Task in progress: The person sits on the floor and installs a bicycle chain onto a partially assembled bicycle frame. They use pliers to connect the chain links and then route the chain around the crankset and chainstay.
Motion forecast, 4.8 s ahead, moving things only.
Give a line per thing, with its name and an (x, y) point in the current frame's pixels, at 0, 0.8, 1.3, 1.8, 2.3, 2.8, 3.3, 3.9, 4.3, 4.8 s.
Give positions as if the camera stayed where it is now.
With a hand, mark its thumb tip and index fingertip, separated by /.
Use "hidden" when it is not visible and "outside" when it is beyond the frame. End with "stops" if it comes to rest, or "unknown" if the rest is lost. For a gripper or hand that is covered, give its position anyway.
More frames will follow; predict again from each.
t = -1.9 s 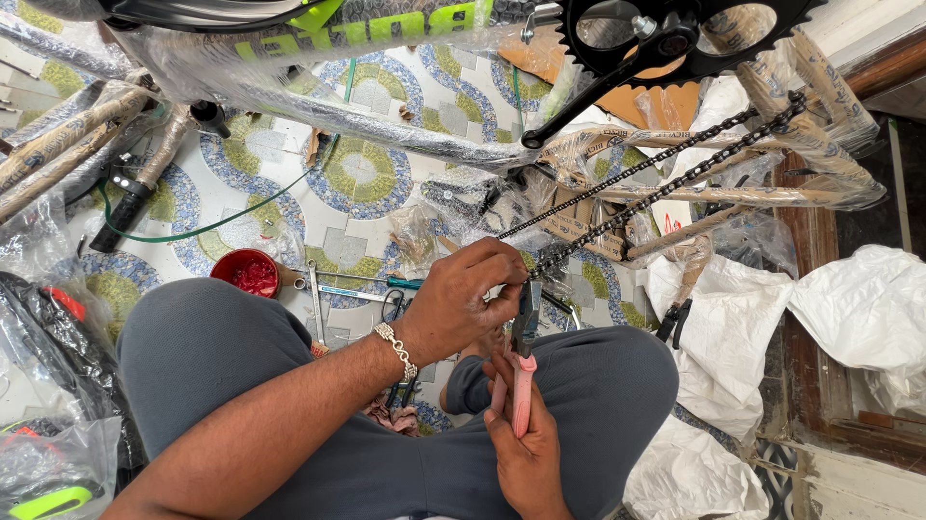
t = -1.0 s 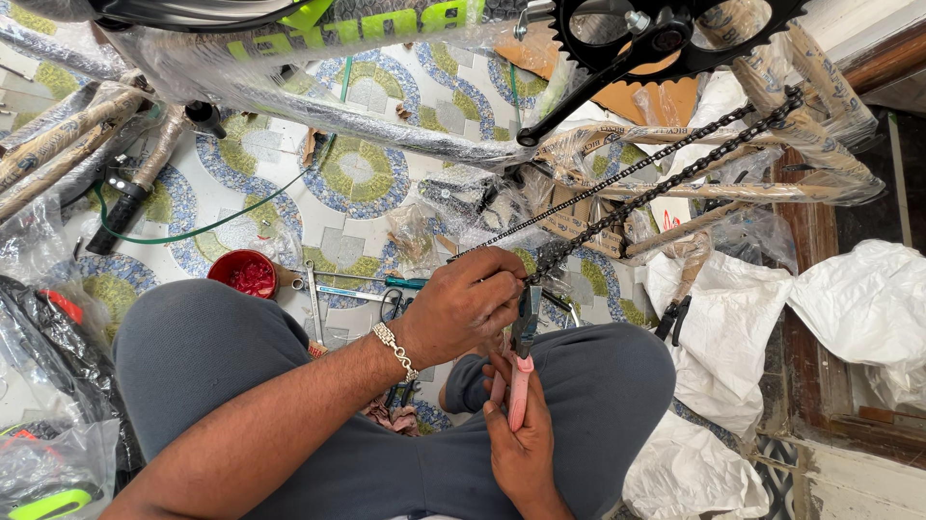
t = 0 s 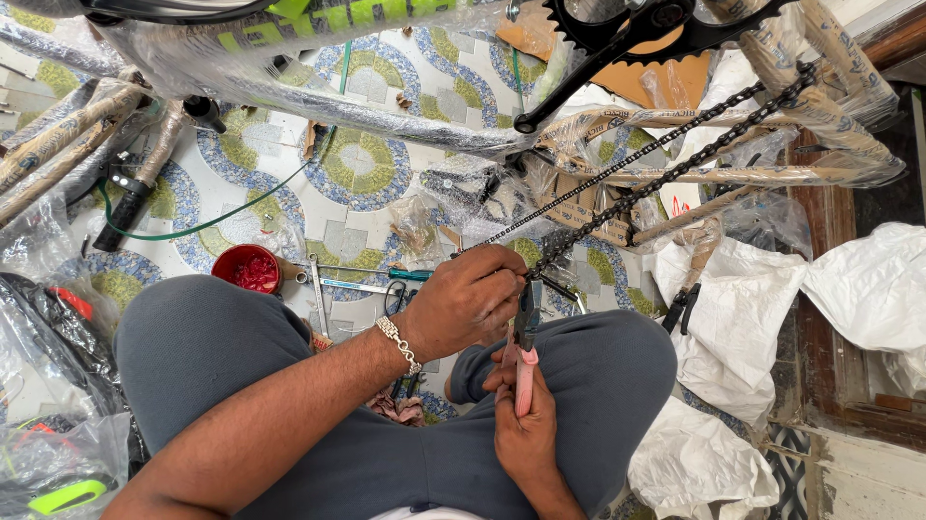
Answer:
black bicycle chain: (654, 185) (620, 153) (703, 94) (707, 40) outside (742, 73) (717, 82) (755, 57) (749, 84) (743, 91)
pink-handled pliers: (524, 354) (645, 350) hidden hidden hidden hidden hidden hidden hidden hidden
black crankset with chainring: (663, 13) (663, 13) (663, 13) (663, 13) (663, 13) (663, 13) (663, 13) (663, 13) outside outside
left hand: (517, 298)/(511, 290) (472, 196)/(484, 169) (541, 58)/(555, 36) outside outside outside outside outside outside outside
right hand: (502, 393)/(494, 372) (625, 357)/(618, 351) (557, 360)/(552, 355) (727, 124)/(790, 70) (781, 66)/(796, 52) (878, 160)/(889, 167) (854, 152)/(872, 154) (845, 173)/(840, 158) (848, 174)/(847, 158) (836, 176)/(838, 160)

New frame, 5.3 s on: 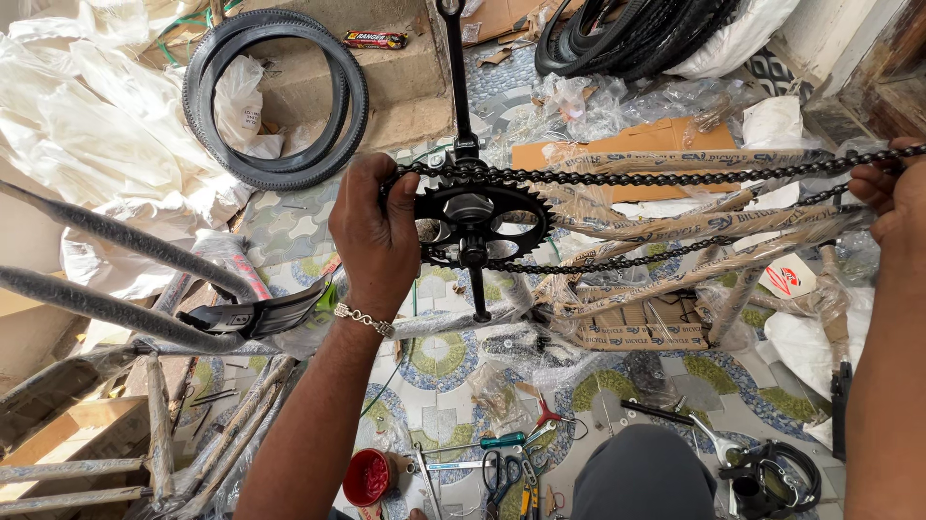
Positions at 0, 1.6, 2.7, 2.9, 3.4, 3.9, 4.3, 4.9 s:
black bicycle chain: (644, 179) (631, 177) (575, 186) (572, 192) (554, 202) (546, 210) (548, 199) (545, 198)
black crankset with chainring: (472, 222) (479, 221) (407, 239) (405, 246) (386, 259) (366, 273) (389, 256) (395, 249)
left hand: (413, 170)/(394, 173) (421, 261)/(409, 223) (376, 272)/(370, 251) (379, 276)/(372, 257) (361, 280)/(356, 270) (343, 287)/(336, 289) (362, 282)/(355, 266) (368, 279)/(362, 260)
right hand: (909, 145)/(891, 137) (860, 157)/(858, 154) (815, 170)/(829, 163) (808, 171)/(821, 158) (825, 171)/(825, 158) (838, 163)/(835, 150) (825, 163)/(830, 150) (810, 165)/(814, 152)

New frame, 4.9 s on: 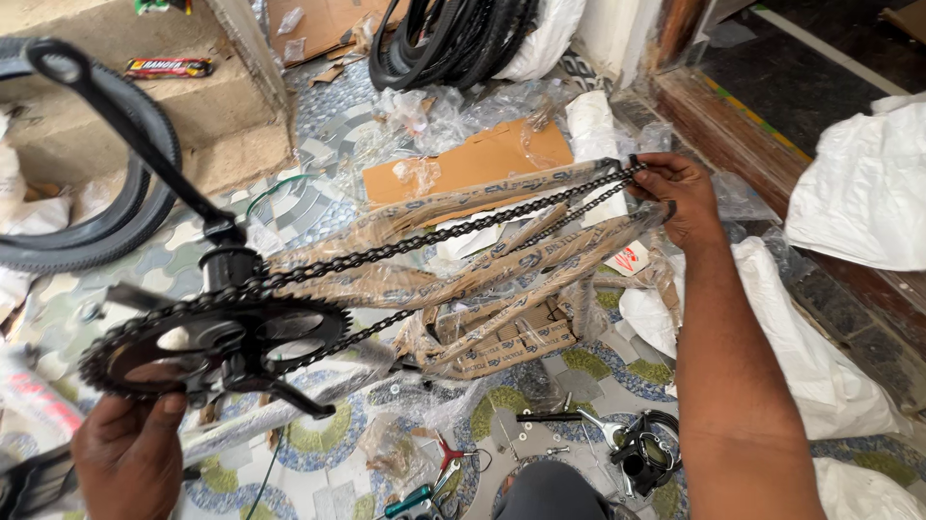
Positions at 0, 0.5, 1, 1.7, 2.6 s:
black bicycle chain: (388, 253) (428, 230) (424, 230) (409, 242) (405, 251)
black crankset with chainring: (220, 344) (248, 309) (253, 305) (235, 313) (243, 302)
left hand: (178, 401)/(165, 378) (204, 367)/(194, 351) (207, 365)/(196, 340) (209, 371)/(197, 359) (207, 362)/(187, 347)
right hand: (640, 173)/(641, 161) (667, 188)/(672, 174) (665, 211)/(666, 198) (667, 194)/(667, 183) (615, 246)/(616, 234)

